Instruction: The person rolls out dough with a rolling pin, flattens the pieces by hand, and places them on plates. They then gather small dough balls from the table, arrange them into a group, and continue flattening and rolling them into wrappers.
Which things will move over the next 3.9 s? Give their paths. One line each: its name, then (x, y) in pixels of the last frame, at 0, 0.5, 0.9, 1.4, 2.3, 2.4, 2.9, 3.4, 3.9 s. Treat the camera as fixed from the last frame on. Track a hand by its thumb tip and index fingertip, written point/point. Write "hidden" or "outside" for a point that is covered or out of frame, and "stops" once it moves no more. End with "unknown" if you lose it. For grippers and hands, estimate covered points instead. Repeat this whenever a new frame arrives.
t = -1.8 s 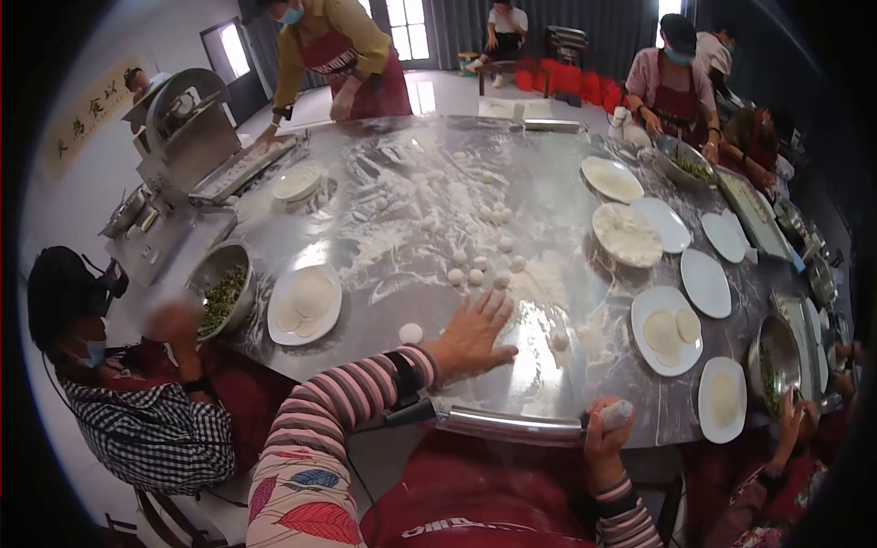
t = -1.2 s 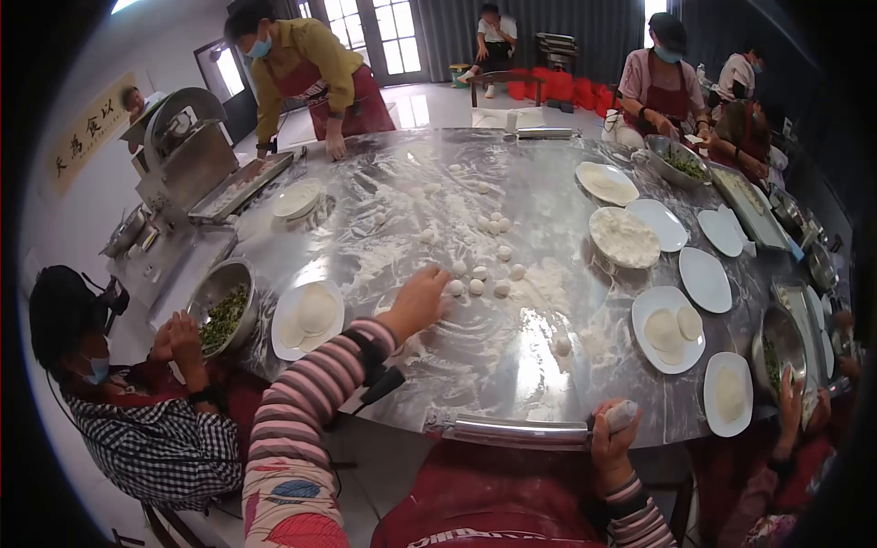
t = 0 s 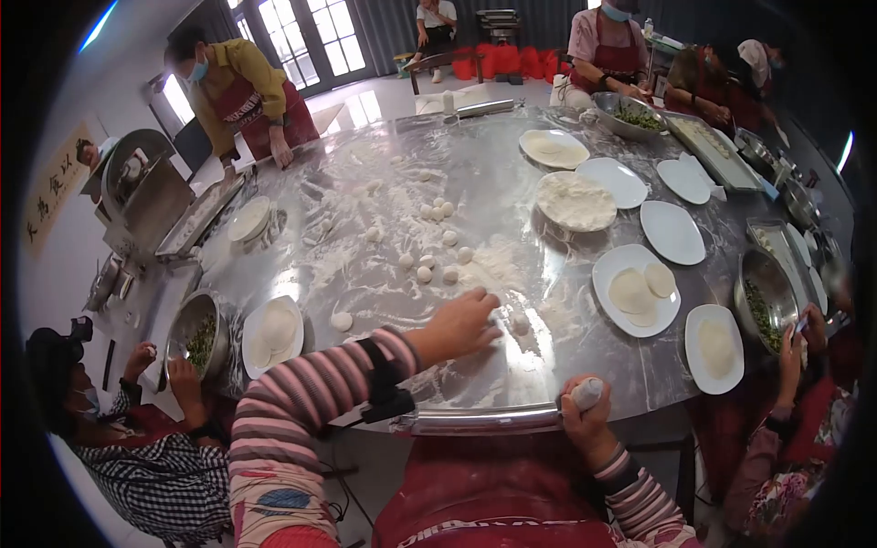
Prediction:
small dough piece: (521, 325) (400, 318) (491, 348) stops
small dough piece: hidden hidden (363, 347) (375, 359) (395, 379) (395, 379) (400, 379) (464, 363) (464, 363)
small dough piece: (423, 274) (423, 274) (423, 274) (423, 274) (419, 280) (402, 298) (465, 342) stops
small dough piece: (449, 275) (449, 275) (449, 275) (449, 275) (449, 275) (449, 275) (449, 275) (449, 275) (459, 258)
left hand: (496, 332)/(495, 306) (414, 320)/(407, 305) (373, 366)/(359, 335) (390, 351)/(372, 315) (424, 284)/(412, 276) (407, 301)/(396, 292) (394, 380)/(388, 377) (415, 318)/(388, 284) (458, 276)/(456, 255)

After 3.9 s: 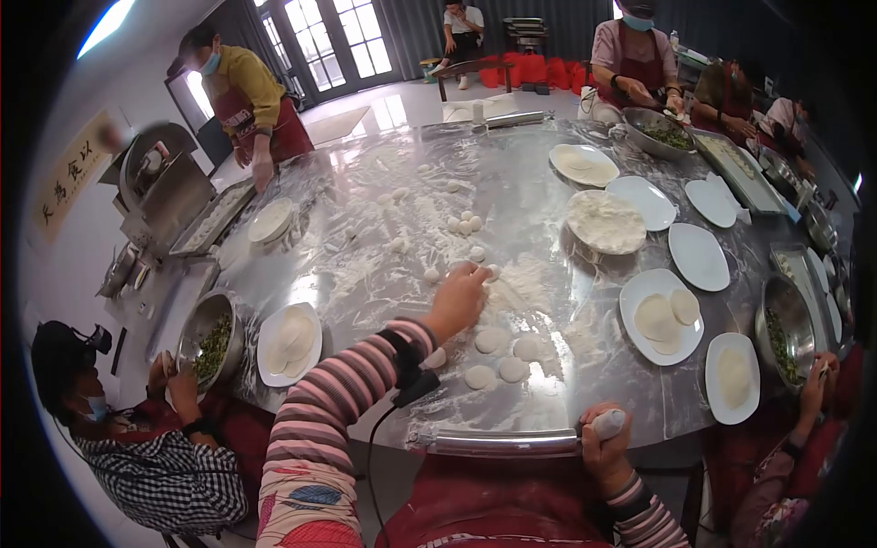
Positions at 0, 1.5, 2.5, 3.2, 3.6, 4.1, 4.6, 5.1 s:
small dough piece: (486, 275) (464, 349) (485, 346) stops
small dough piece: (453, 278) (453, 278) (453, 278) (453, 278) (445, 277) (396, 361) (406, 360) (472, 365)
left hand: (485, 295)/(484, 273) (455, 359)/(452, 328) (422, 328)/(400, 293) (448, 311)/(433, 304) (450, 294)/(438, 285) (397, 325)/(376, 304) (408, 346)/(390, 333) (494, 272)/(507, 262)

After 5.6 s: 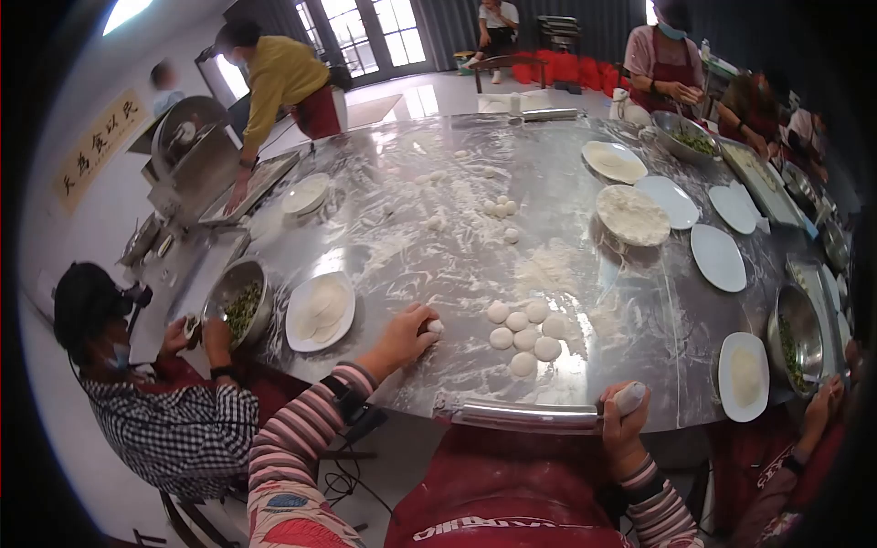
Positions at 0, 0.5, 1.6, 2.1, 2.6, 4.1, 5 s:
small dough piece: (434, 327) hidden (485, 348) stops
small dough piece: (511, 236) (511, 236) (433, 313) (448, 331) (464, 348) stops
small dough piece: hidden hidden hidden hidden (433, 218) (478, 289) (470, 325)
left hand: (436, 333)/(435, 318) (465, 321)/(456, 288) (439, 318)/(431, 306) (462, 325)/(445, 288) (442, 227)/(428, 207) (488, 287)/(474, 267) (451, 302)/(452, 270)

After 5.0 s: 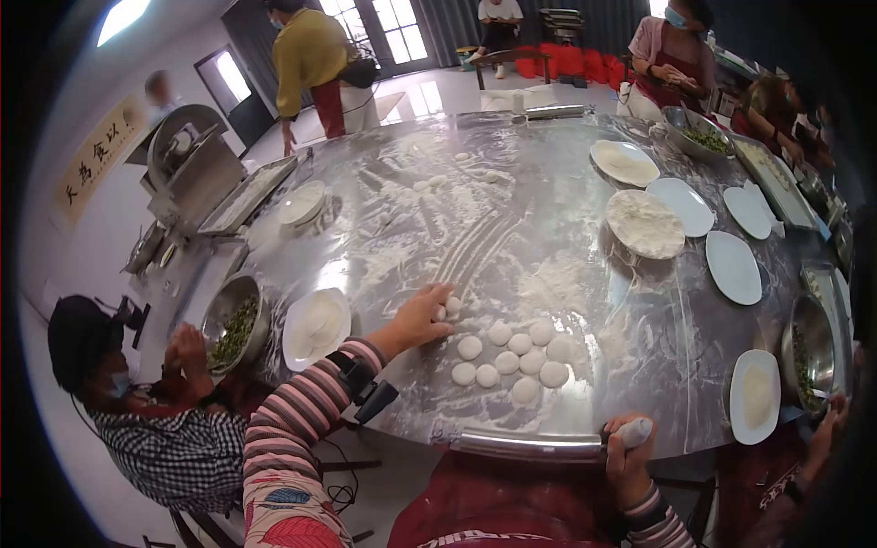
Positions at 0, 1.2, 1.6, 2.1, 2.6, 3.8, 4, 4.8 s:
left hand: (449, 323)/(451, 289) (437, 352)/(417, 311) (450, 362)/(424, 311) (427, 356)/(421, 325) (451, 322)/(442, 309) (429, 387)/(423, 367) (417, 387)/(404, 363) (478, 361)/(465, 324)

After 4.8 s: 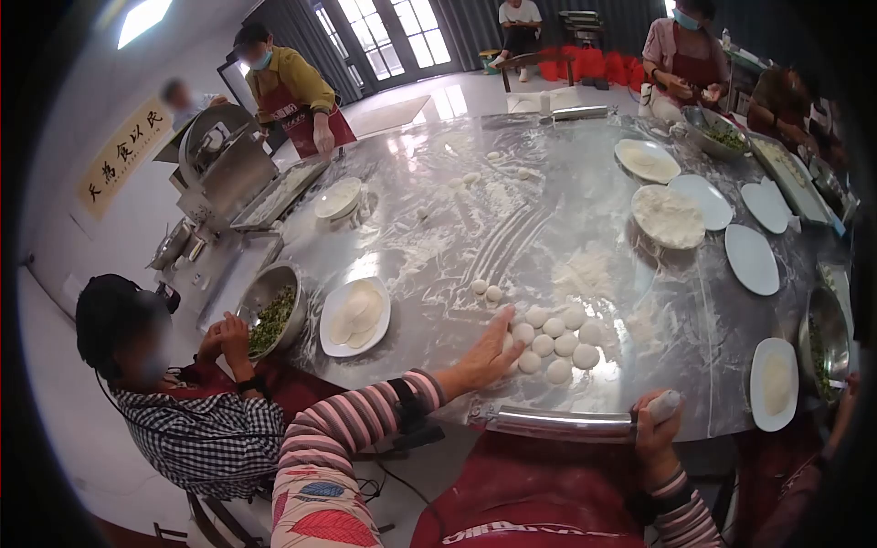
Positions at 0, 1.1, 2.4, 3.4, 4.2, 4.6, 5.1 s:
left hand: (514, 342)/(502, 307) (490, 329)/(463, 291) (483, 316)/(465, 285) (448, 239)/(443, 234) (474, 301)/(459, 273) (480, 365)/(471, 313) (562, 349)/(566, 298)

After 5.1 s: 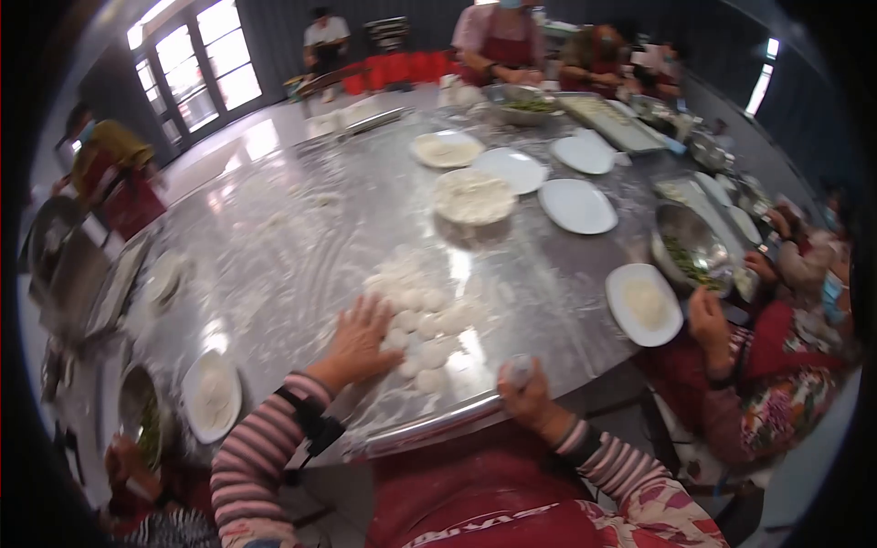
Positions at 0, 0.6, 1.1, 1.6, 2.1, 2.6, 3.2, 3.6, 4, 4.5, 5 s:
steel rolling pin with handle: (436, 425) (453, 404) (451, 402) (444, 417) (443, 428) (465, 410) (455, 409) (441, 413) (434, 422) (452, 419) (443, 429)
empty white plate: (577, 207) (579, 204) (564, 224) (537, 276) stops
left hand: (401, 359)/(386, 310) (418, 426)/(415, 409) (418, 427)/(417, 409) (416, 428)/(411, 419) (409, 342)/(406, 339) (483, 341)/(480, 328) (428, 284)/(420, 274) (424, 312)/(425, 309) (409, 373)/(401, 367) (442, 368)/(434, 359) (408, 341)/(417, 345)
right hand: (497, 384)/(508, 365) (567, 242)/(571, 230) (559, 258)/(557, 255) (535, 378)/(524, 345) (513, 393)/(517, 386) (511, 391)/(517, 377) (515, 383)/(511, 370) (507, 377)/(511, 366) (507, 381)/(510, 373) (509, 383)/(515, 371) (511, 396)/(516, 388)

